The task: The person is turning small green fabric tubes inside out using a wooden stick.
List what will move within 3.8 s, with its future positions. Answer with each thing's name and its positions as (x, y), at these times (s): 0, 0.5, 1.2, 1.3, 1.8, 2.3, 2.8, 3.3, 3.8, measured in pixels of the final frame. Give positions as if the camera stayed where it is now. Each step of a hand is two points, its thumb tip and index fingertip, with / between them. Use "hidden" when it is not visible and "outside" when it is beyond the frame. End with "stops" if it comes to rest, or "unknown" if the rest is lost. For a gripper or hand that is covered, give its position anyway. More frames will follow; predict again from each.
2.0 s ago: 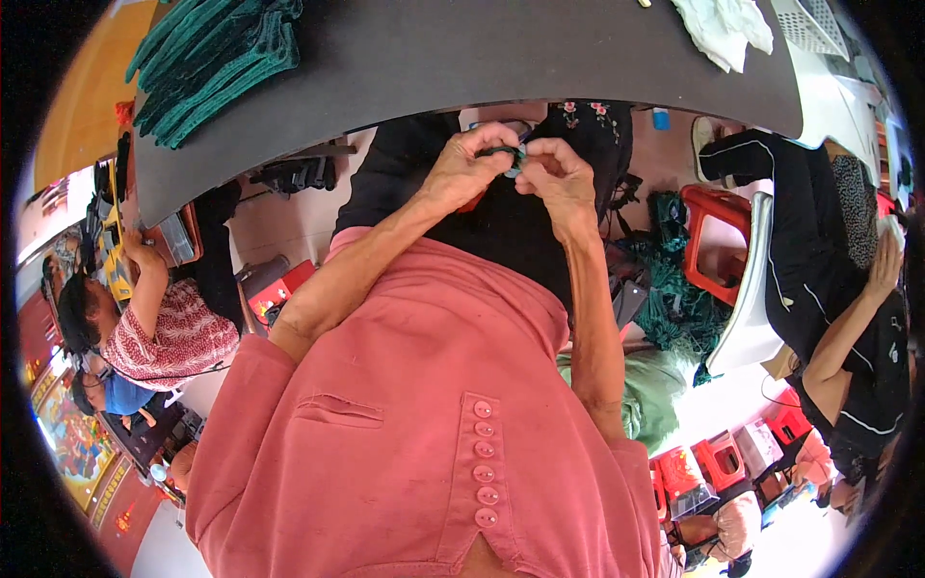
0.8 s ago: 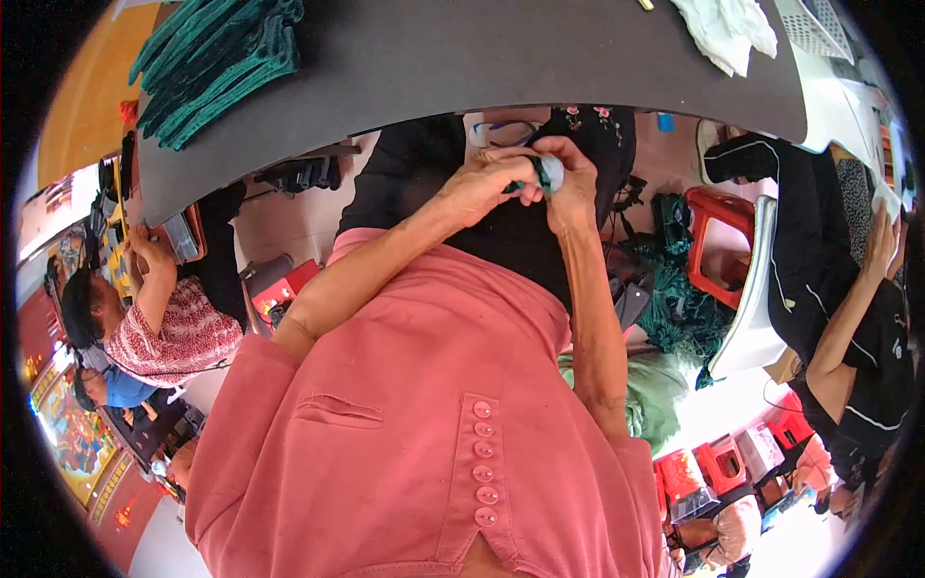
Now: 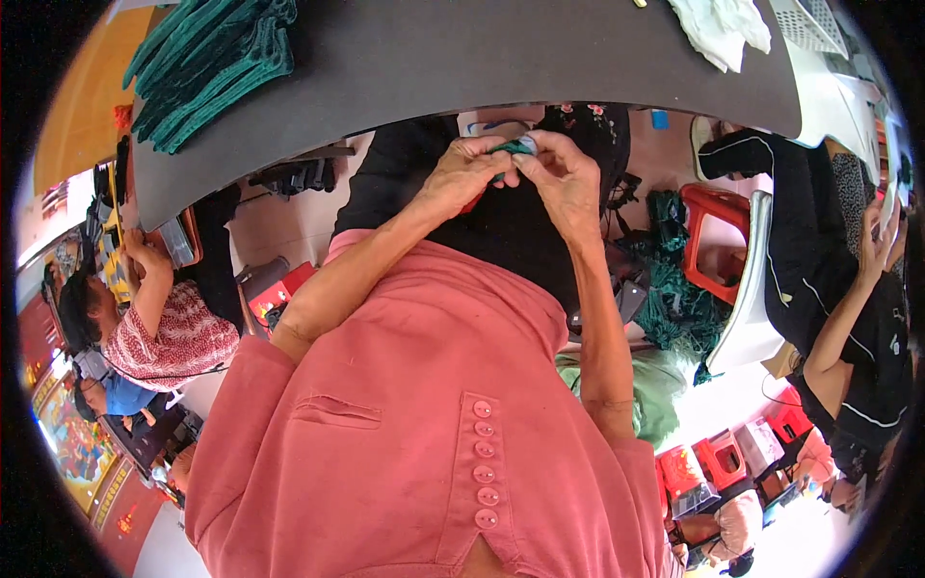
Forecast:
green velvet fabric tube: (517, 147) (536, 157) (532, 172) (524, 169) (531, 164) (512, 184) (530, 171) (526, 180) (527, 173)
left hand: (509, 158)/(516, 166) (530, 173)/(529, 173) (535, 148)/(534, 175) (529, 144)/(531, 161) (531, 147)/(542, 152) (530, 141)/(535, 141) (540, 170)/(546, 174) (529, 172)/(536, 171) (519, 182)/(523, 159)
right hand: (529, 154)/(533, 141) (544, 154)/(543, 143) (547, 162)/(566, 131) (542, 161)/(557, 131) (536, 147)/(554, 126) (520, 159)/(542, 132) (527, 166)/(550, 145) (533, 163)/(558, 146) (534, 166)/(544, 156)

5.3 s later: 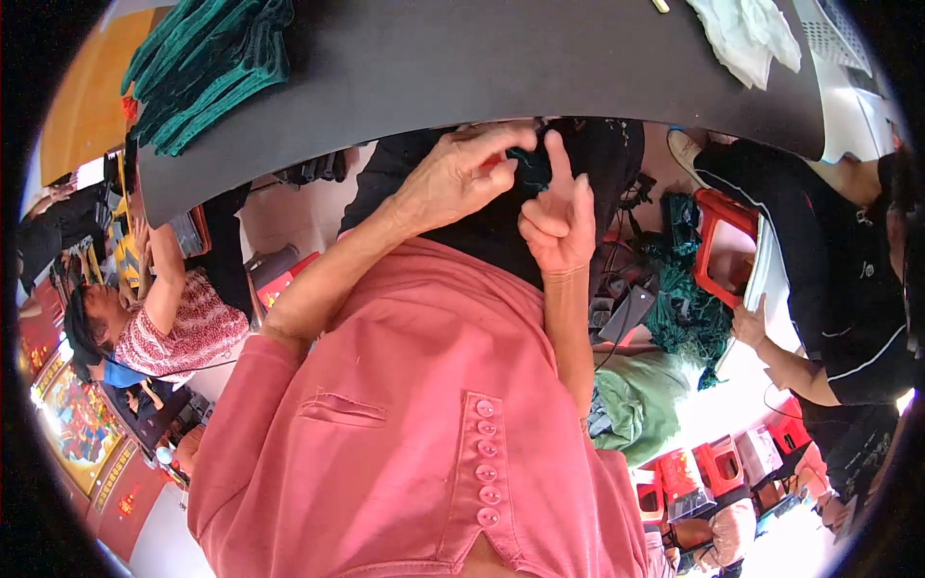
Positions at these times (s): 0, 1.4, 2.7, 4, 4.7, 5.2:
green velvet fabric tube: (526, 163) (434, 198) (484, 205) (506, 217) (518, 208) (505, 199)
left hand: (501, 163)/(522, 135) (415, 194)/(426, 192) (405, 207)/(424, 202) (494, 202)/(485, 196) (486, 205)/(510, 201) (479, 195)/(482, 200)
right hand: (591, 174)/(555, 137) (549, 210)/(550, 158) (563, 189)/(549, 179) (545, 195)/(539, 174) (566, 185)/(567, 181) (605, 164)/(602, 153)

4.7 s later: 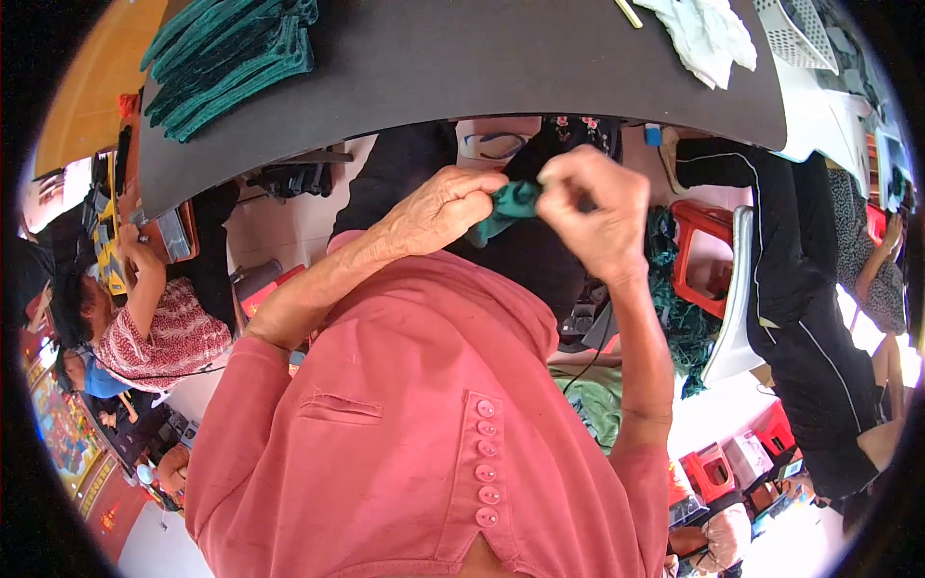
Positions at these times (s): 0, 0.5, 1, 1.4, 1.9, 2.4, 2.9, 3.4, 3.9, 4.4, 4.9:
green velvet fabric tube: (507, 207) (494, 202) (494, 201) (501, 167) (482, 162) (479, 173) (483, 65) (500, 71) (489, 77) (488, 65) (488, 76)
wooden stick: (629, 13) (629, 13) (629, 13) (629, 13) (629, 13) (629, 13) outside outside (574, 42) (568, 154) (582, 187)
left hand: (476, 206)/(499, 204) (470, 198)/(472, 203) (474, 202)/(483, 211) (485, 155)/(499, 143) (459, 127)/(465, 123) (474, 208)/(481, 194) (452, 128)/(510, 95) (473, 94)/(500, 66) (476, 99)/(479, 75) (467, 84)/(473, 73) (463, 76)/(478, 58)
right hand: (552, 184)/(553, 179) (586, 164)/(584, 153) (608, 147)/(609, 128) (504, 211)/(493, 184) (571, 221)/(552, 225) (578, 226)/(568, 225) outside (596, 16)/(611, 7) (641, 136)/(652, 127) (620, 243)/(625, 235) (624, 265)/(629, 257)

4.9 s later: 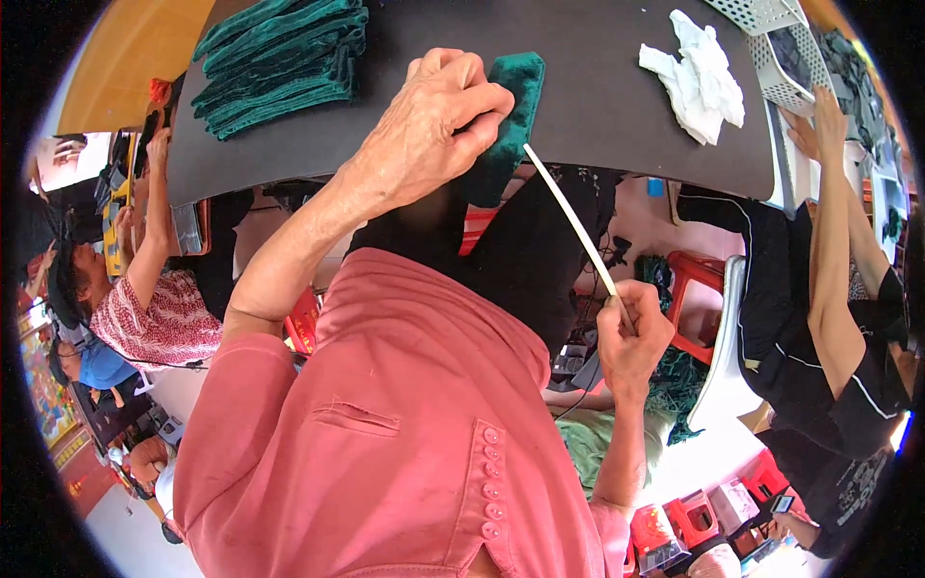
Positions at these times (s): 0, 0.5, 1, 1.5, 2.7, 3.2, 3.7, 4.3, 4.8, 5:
green velvet fabric tube: (507, 124) (501, 131) (502, 84) (543, 109) (559, 124) (600, 103) (597, 100) (610, 94) (586, 99) (589, 88)
wooden stick: (581, 231) (558, 209) (544, 186) (570, 196) (577, 198) (570, 205) (598, 189) (572, 201) (568, 194) (566, 202)
left hand: (487, 122)/(501, 107) (488, 114)/(498, 103) (463, 76)/(516, 65) (559, 172)/(549, 188) (571, 91)/(588, 110) (616, 124)/(609, 155) (616, 113)/(607, 161) (618, 112)/(608, 97) (586, 108)/(614, 73) (592, 130)/(618, 104)
right hand: (614, 304)/(619, 296) (593, 290)/(598, 271) (564, 285)/(563, 265) (570, 248)/(570, 230) (570, 224)/(572, 205) (564, 229)/(533, 231) (590, 206)/(587, 194) (574, 215)/(539, 220) (560, 214)/(539, 209) (558, 211)/(537, 207)

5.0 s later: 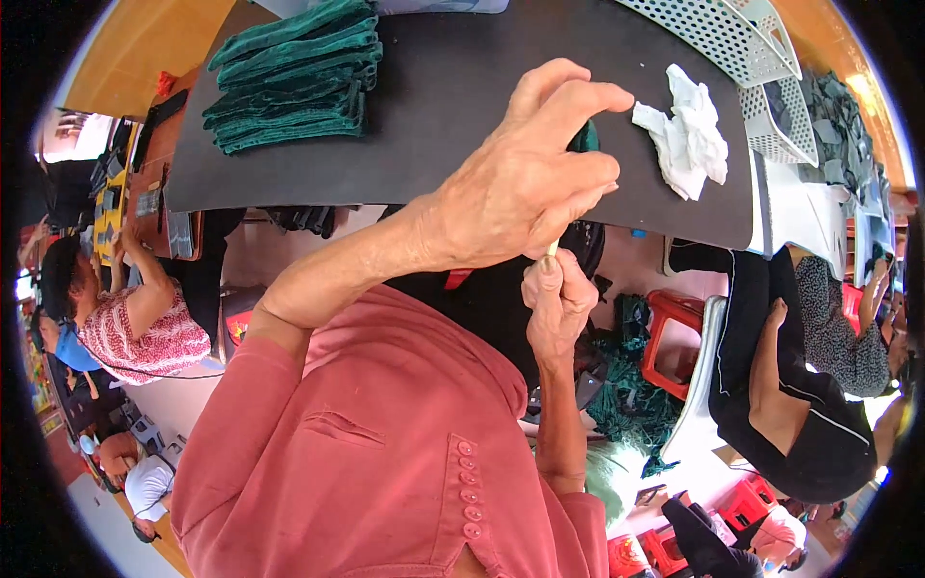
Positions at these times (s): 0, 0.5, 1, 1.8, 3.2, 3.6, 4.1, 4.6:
green velvet fabric tube: (584, 142) (598, 154) (590, 160) (584, 183) (533, 194) (533, 201) (541, 186) (540, 200)
left hand: (583, 190)/(610, 169) (572, 173)/(601, 117) (558, 161)/(600, 138) (557, 202)/(569, 131) (511, 157)/(539, 146) (505, 154)/(538, 150) (520, 154)/(525, 157) (518, 160)/(532, 168)
right hand: (544, 259)/(525, 253) (541, 260)/(527, 250) (542, 262)/(533, 251) (539, 266)/(516, 261) (534, 260)/(520, 257) (548, 255)/(542, 250) (540, 254)/(530, 243) (549, 248)/(555, 235)

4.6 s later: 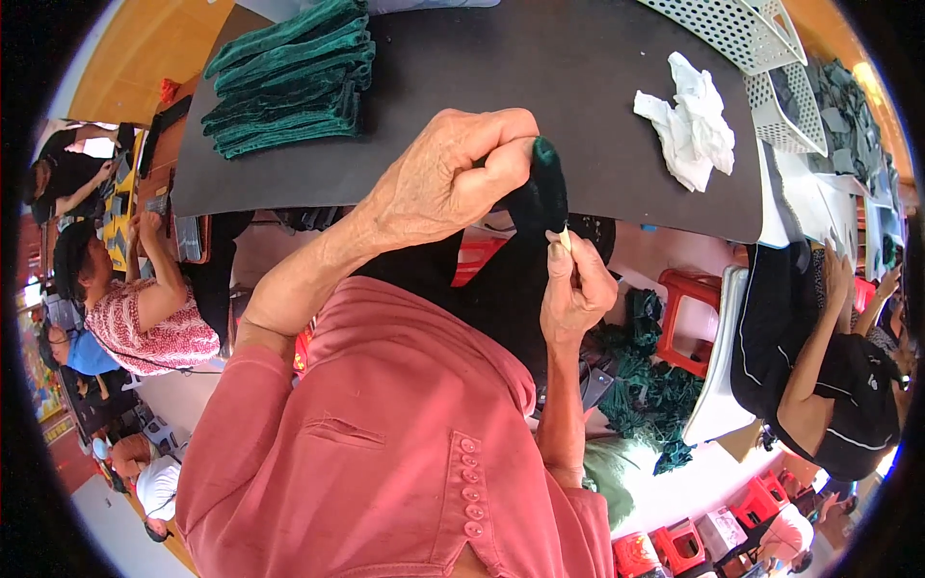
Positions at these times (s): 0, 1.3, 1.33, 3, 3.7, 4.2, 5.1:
green velvet fabric tube: (539, 192) (564, 184) (565, 185) (543, 190) (543, 183) (559, 172) (553, 178)
wooden stick: (565, 240) (595, 230) (595, 231) (545, 234) (543, 230) (561, 226) (563, 226)
left hand: (515, 152)/(530, 160) (539, 143)/(541, 144) (539, 146)/(541, 147) (536, 145)/(554, 140) (530, 146)/(554, 148) (535, 126)/(541, 138) (520, 149)/(515, 155)
right hand: (553, 242)/(559, 228) (590, 239)/(598, 226) (589, 238)/(598, 226) (535, 241)/(519, 241) (529, 242)/(515, 240) (552, 234)/(542, 227) (557, 235)/(551, 226)

